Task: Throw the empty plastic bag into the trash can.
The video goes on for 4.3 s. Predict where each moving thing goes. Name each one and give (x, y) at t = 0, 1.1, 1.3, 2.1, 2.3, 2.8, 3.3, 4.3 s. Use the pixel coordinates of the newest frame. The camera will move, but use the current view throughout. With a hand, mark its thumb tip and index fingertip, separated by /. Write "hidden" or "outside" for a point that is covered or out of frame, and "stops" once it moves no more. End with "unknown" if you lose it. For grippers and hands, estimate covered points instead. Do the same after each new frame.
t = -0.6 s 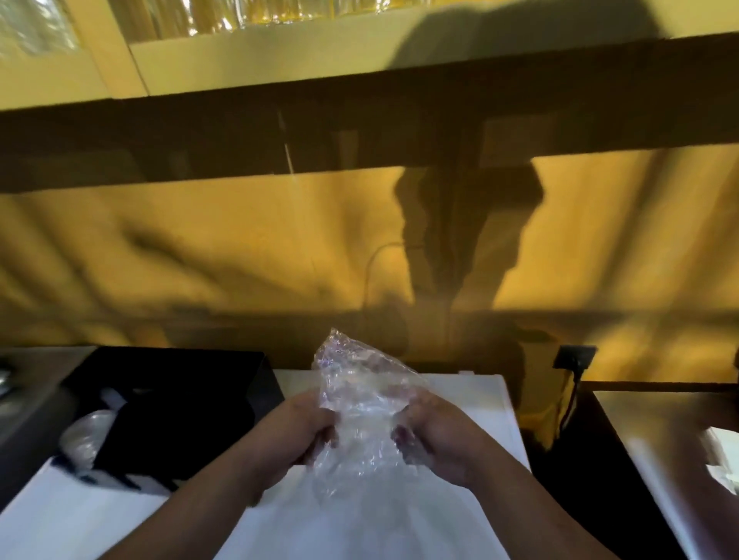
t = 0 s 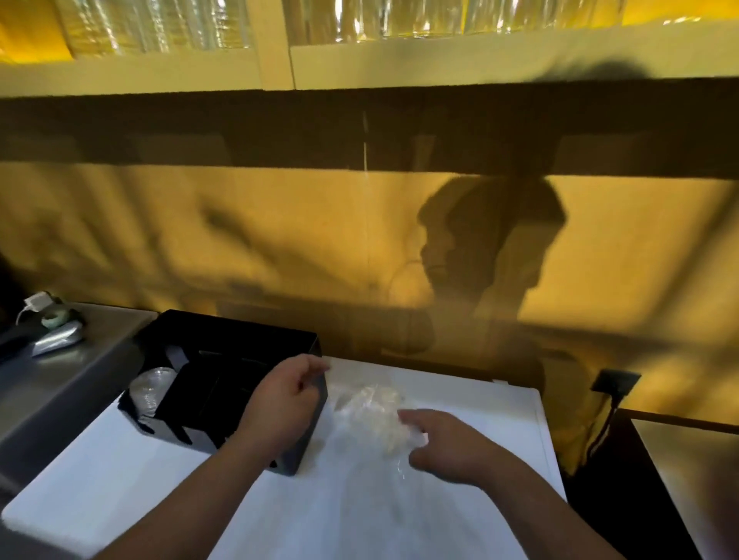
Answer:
clear plastic bag: (375, 421) (53, 486) (42, 465) (7, 559) outside outside outside outside
left hand: (309, 385)/(328, 370) (49, 467)/(80, 470) (21, 483)/(40, 467) outside/(4, 523) outside outside outside outside
right hand: (409, 455)/(397, 413) (39, 497)/(49, 487) (55, 475)/(49, 465) outside outside (23, 545)/(13, 517) (75, 551)/(58, 537) (93, 550)/(70, 536)

